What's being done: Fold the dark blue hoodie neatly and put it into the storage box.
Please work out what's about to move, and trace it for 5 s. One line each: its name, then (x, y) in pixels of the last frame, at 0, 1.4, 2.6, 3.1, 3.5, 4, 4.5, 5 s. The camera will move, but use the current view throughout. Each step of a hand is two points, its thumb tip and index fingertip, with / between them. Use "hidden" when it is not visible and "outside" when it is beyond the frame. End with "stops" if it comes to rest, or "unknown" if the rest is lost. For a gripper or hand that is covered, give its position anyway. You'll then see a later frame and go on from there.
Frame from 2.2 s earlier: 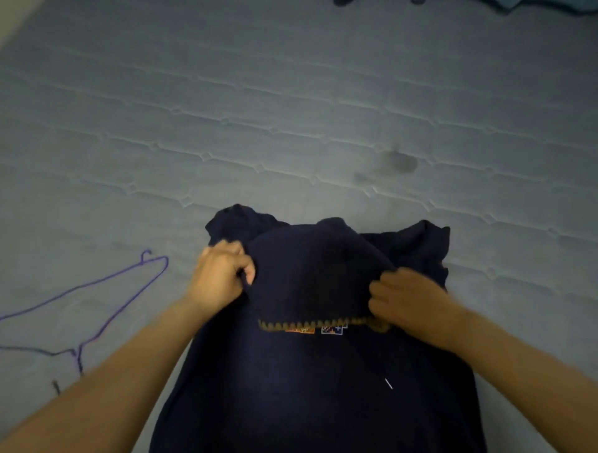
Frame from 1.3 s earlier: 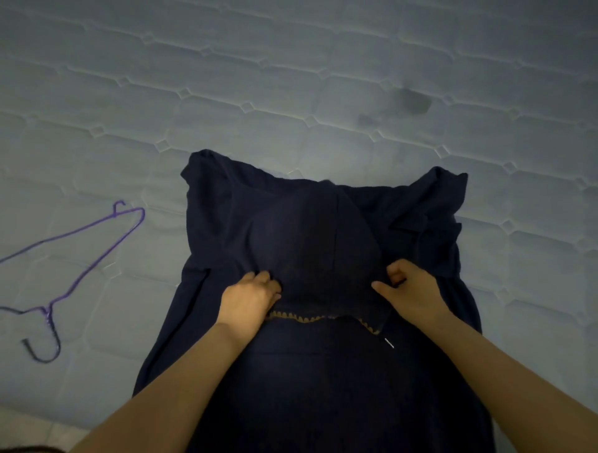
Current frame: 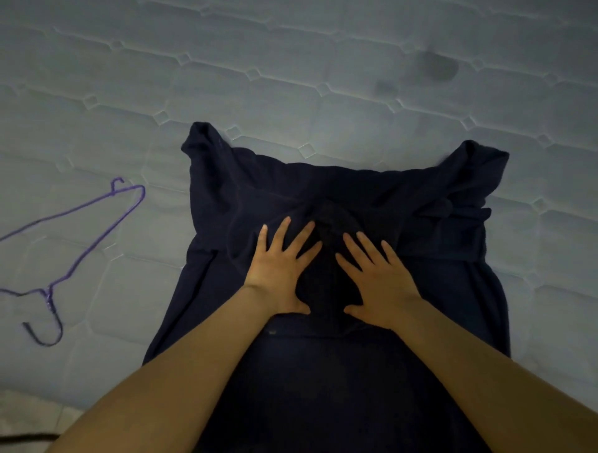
dark blue hoodie: (332, 304) (333, 283) (343, 284) (343, 241) (347, 230) (338, 226) stops
left hand: (314, 306)/(322, 236) (174, 438)/(145, 431) (8, 434)/(32, 404) (103, 186)/(103, 195) (163, 124)/(153, 135) (277, 190)/(264, 152) (277, 197)/(249, 160) (271, 199)/(250, 163)
right hand: (339, 304)/(333, 246) outside outside outside/(590, 239) (558, 165)/(562, 175) (429, 185)/(453, 151) (393, 185)/(414, 154) (391, 185)/(409, 157)

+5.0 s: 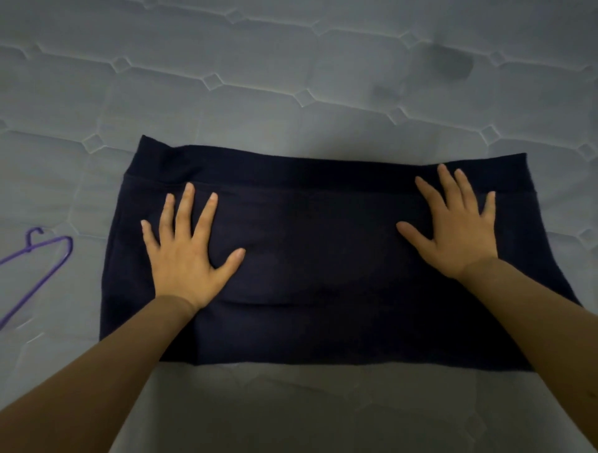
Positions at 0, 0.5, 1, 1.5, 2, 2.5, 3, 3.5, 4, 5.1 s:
dark blue hoodie: (327, 262) (327, 262) (327, 262) (327, 262) (349, 280) (356, 254) hidden (325, 326) (338, 315) (325, 316)
left hand: (243, 247)/(214, 198) (316, 321)/(300, 253) (303, 337)/(297, 262) (356, 251)/(352, 176) (349, 249)/(332, 207) (381, 146)/(354, 137) unknown
right hand: (400, 221)/(420, 180) (343, 325)/(364, 252) (346, 367)/(347, 294) (347, 379)/(330, 407) (323, 345)/(342, 337) (561, 305)/(510, 266) unknown

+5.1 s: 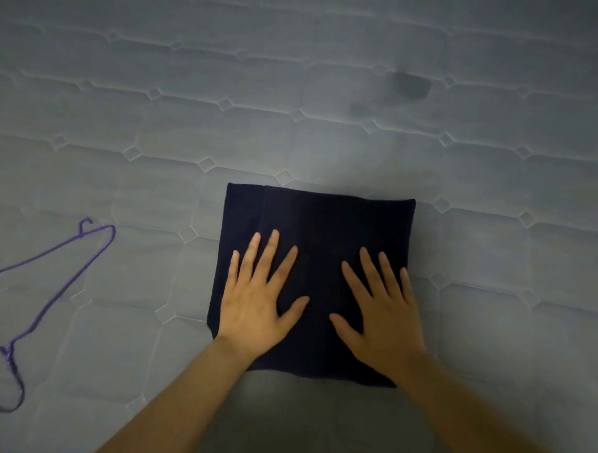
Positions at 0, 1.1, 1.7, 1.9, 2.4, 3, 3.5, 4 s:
dark blue hoodie: (313, 283) (313, 283) (313, 283) (316, 283) (326, 231) hidden hidden hidden
left hand: (304, 295)/(292, 250) (319, 249)/(303, 208) (280, 231)/(225, 208) (278, 232)/(246, 248) (233, 192)/(236, 193) unknown
right hand: (332, 309)/(347, 267) (332, 276)/(347, 224) (385, 243)/(413, 241) (383, 245)/(384, 254) (436, 173)/(420, 184) unknown

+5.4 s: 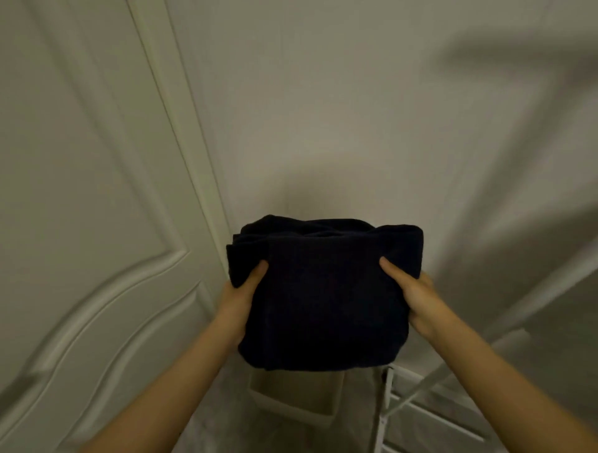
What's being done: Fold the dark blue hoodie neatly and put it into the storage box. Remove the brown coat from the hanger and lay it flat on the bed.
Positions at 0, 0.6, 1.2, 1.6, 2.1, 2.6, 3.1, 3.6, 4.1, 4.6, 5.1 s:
dark blue hoodie: (325, 294) (285, 279) (291, 328) (295, 353) (295, 358) (296, 355) stops
left hand: (275, 259)/(267, 258) (264, 267)/(263, 271) (279, 312)/(274, 313) (285, 335)/(279, 335) (285, 342)/(278, 345) (287, 341)/(279, 345) (286, 375)/(296, 344) (276, 383)/(292, 351) (293, 365)/(297, 344) (298, 284)/(298, 289) (291, 219)/(291, 226)
right hand: (379, 258)/(379, 255) (336, 275)/(340, 280) (326, 325)/(331, 330) (322, 348)/(325, 357) (318, 351)/(324, 360) (319, 352)/(325, 356) (313, 367)/(317, 348) (308, 389)/(315, 360) (309, 371)/(315, 353) (323, 288)/(317, 291) (321, 220)/(315, 238)

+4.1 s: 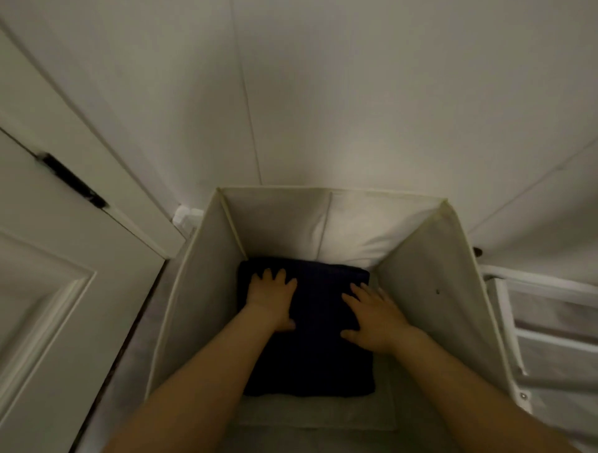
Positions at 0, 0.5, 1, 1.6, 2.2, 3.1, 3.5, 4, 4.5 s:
left hand: (294, 323)/(294, 272) outside unknown
right hand: (339, 330)/(341, 283) outside unknown

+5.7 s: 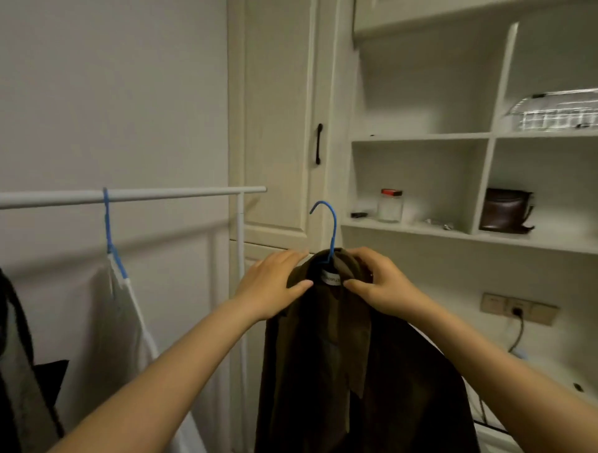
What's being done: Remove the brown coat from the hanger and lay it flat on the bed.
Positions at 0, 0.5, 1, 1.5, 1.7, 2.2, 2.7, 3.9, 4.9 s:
brown coat: (360, 364) outside hidden hidden hidden hidden hidden hidden hidden
blue wire hanger: (330, 254) outside hidden hidden hidden hidden hidden hidden hidden
left hand: (314, 277)/(310, 246) (578, 364)/(559, 355) unknown
right hand: (342, 280)/(336, 259) outside unknown

